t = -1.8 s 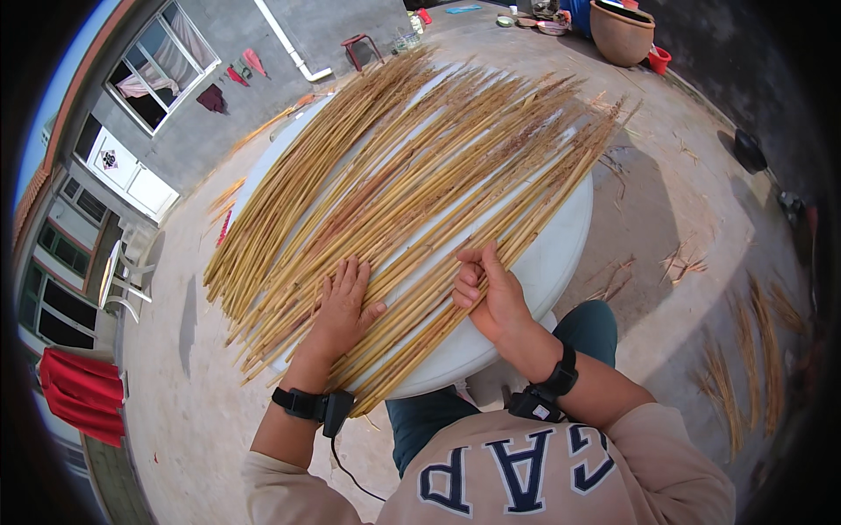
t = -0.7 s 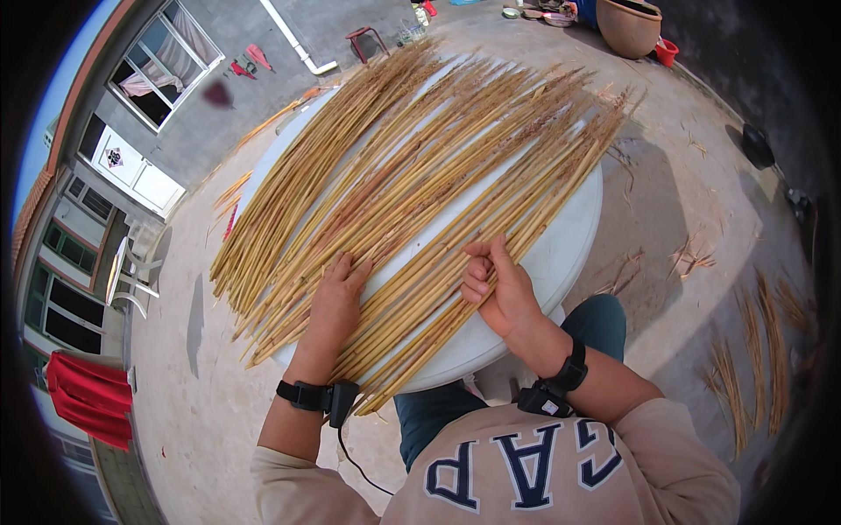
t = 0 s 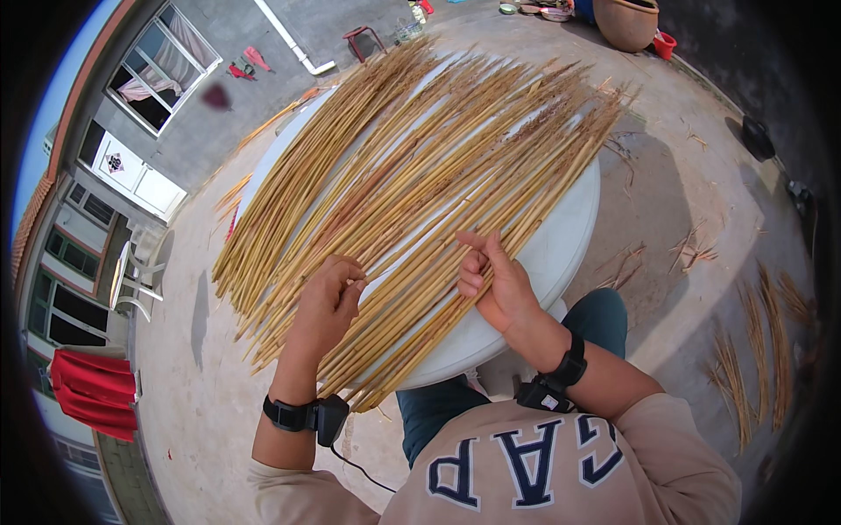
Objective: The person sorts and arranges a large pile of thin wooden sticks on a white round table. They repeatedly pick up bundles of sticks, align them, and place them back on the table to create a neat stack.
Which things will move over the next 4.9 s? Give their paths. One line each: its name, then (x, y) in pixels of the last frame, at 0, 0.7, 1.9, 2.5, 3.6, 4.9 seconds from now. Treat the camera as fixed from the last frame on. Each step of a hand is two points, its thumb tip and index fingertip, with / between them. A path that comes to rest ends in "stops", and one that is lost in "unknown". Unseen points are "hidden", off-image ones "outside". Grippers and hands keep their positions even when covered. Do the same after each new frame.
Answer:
loose pile of reed sticks: (415, 202) (402, 204) (413, 216) stops
left hand: (361, 286)/(361, 282) (380, 342)/(378, 332) (358, 274)/(355, 270) (403, 321)/(412, 305) (368, 300)/(347, 259) (351, 282)/(347, 258)
right hand: (499, 231)/(462, 239) (491, 233)/(478, 240) (497, 234)/(476, 247) (494, 235)/(469, 239) (501, 234)/(480, 250) (494, 235)/(476, 253)

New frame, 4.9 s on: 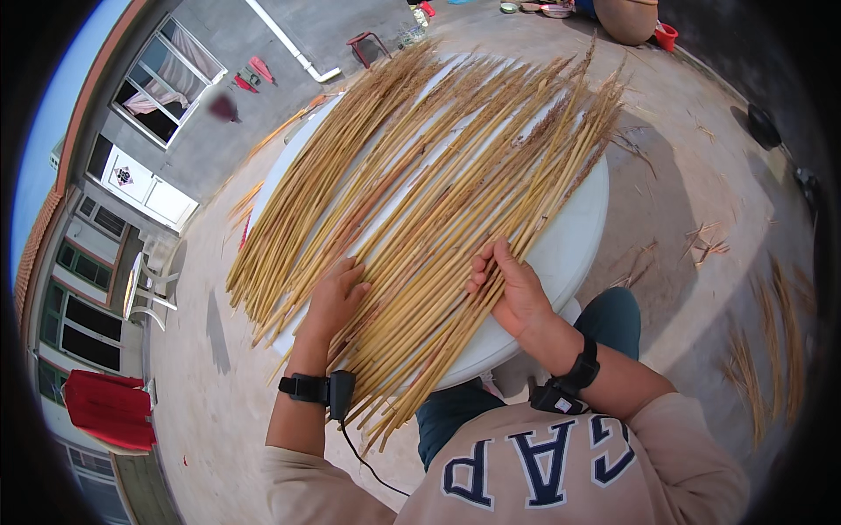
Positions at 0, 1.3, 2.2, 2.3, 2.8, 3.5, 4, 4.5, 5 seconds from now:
left hand: (365, 287)/(361, 263) (352, 252)/(347, 248) (377, 294)/(378, 297) (388, 306)/(388, 309) (375, 273)/(366, 256) (374, 277)/(357, 246) (354, 258)/(340, 236) (346, 253)/(334, 238) (358, 254)/(337, 230)

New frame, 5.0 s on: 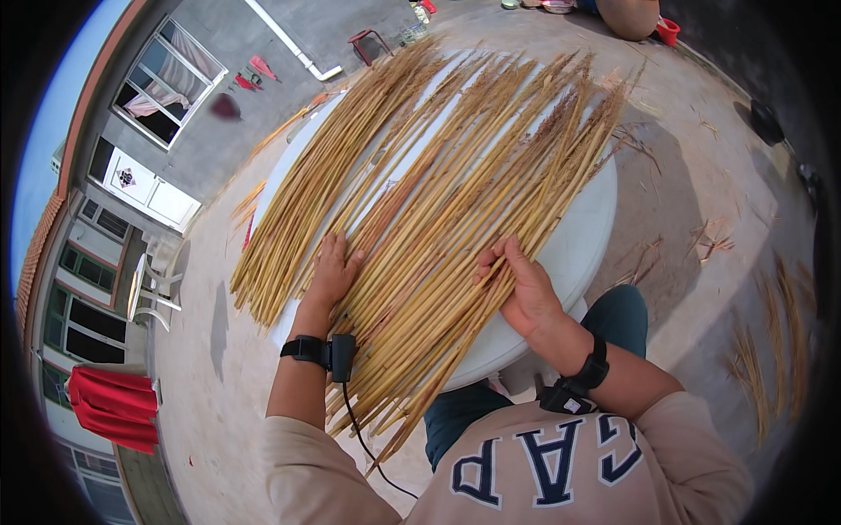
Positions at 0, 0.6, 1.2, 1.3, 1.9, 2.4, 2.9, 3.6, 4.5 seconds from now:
loose pile of reed sticks: (431, 223) (434, 219) (433, 217) (433, 217) (435, 212) (446, 211) (446, 211) (439, 206) (431, 211)
left hand: (363, 254)/(341, 229) (377, 254)/(351, 221) (415, 292)/(399, 242) (412, 287)/(398, 241) (374, 243)/(368, 242) (400, 309)/(405, 294) (407, 398)/(413, 377) (402, 321)/(388, 274) (375, 284)/(373, 274)

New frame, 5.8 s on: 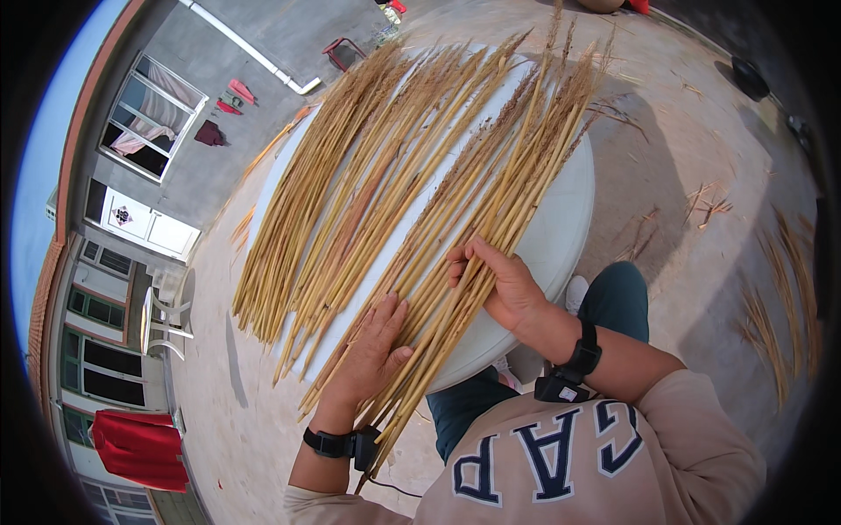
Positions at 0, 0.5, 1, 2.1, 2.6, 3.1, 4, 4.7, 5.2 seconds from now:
bundle of reed sticks: (481, 273) (484, 272) (487, 270) (503, 270) (507, 274) (508, 272) (504, 273) stops
left hand: (412, 348)/(403, 302) (425, 352)/(417, 300) (431, 348)/(432, 305) (440, 336)/(455, 306) (443, 334)/(457, 296) (416, 314)/(430, 279) (398, 305)/(393, 284) (410, 299)/(402, 290) (456, 350)/(449, 339)
right hand: (478, 239)/(469, 250) (483, 236)/(472, 249) (487, 234)/(479, 253) (504, 224)/(504, 253) (504, 236)/(508, 266) (502, 239)/(508, 269) (500, 237)/(496, 261) stops

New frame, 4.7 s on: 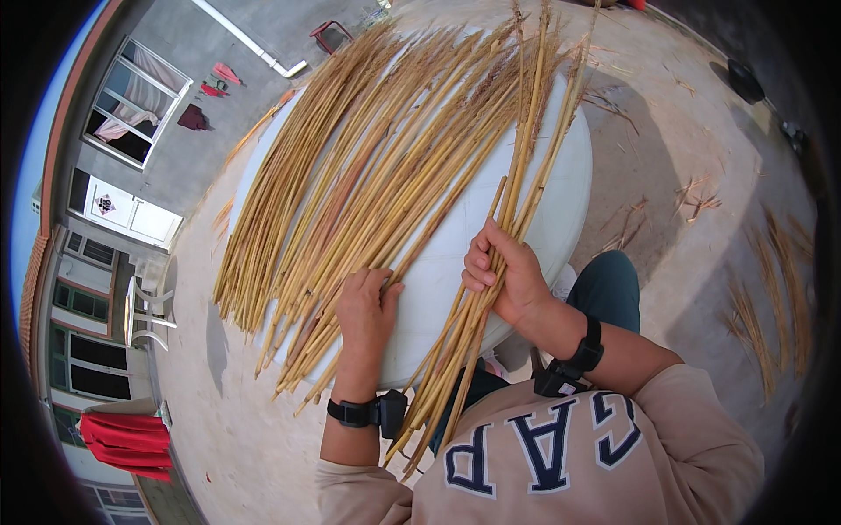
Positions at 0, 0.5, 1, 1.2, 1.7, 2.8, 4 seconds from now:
short bare reed stick: (473, 278) (472, 282) (475, 282) (464, 283) (410, 278) (397, 276) (397, 276)
left hand: (397, 285)/(389, 275) (446, 339)/(439, 327) (453, 318)/(444, 310) (449, 317)/(440, 309) (406, 291)/(399, 284) (446, 326)/(445, 309) (402, 370)/(403, 356)
right hand: (493, 221)/(487, 245) (493, 218)/(488, 244) (496, 218)/(494, 247) (494, 220)/(492, 249) (504, 221)/(504, 252) (495, 225)/(491, 246) (489, 222)/(471, 237)

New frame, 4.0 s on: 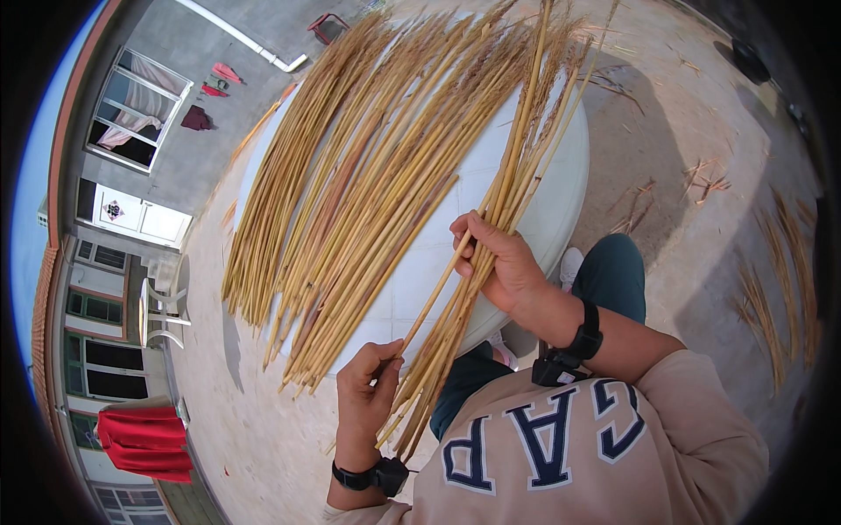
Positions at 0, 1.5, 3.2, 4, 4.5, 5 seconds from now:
bundle of reed sticks: (488, 249) hidden (487, 250) (487, 250) (484, 246) (537, 204)
loose pile of reed sticks: (386, 186) (386, 186) (386, 186) (387, 189) (378, 190) (342, 259)
short bare reed stick: (389, 268) (394, 272) (455, 269) (457, 259) (466, 256) (520, 258)
left hand: (398, 361)/(399, 346) (378, 301)/(380, 287) (409, 294)/(403, 270) (407, 307)/(387, 257) (359, 318)/(330, 281) (306, 395)/(293, 362)

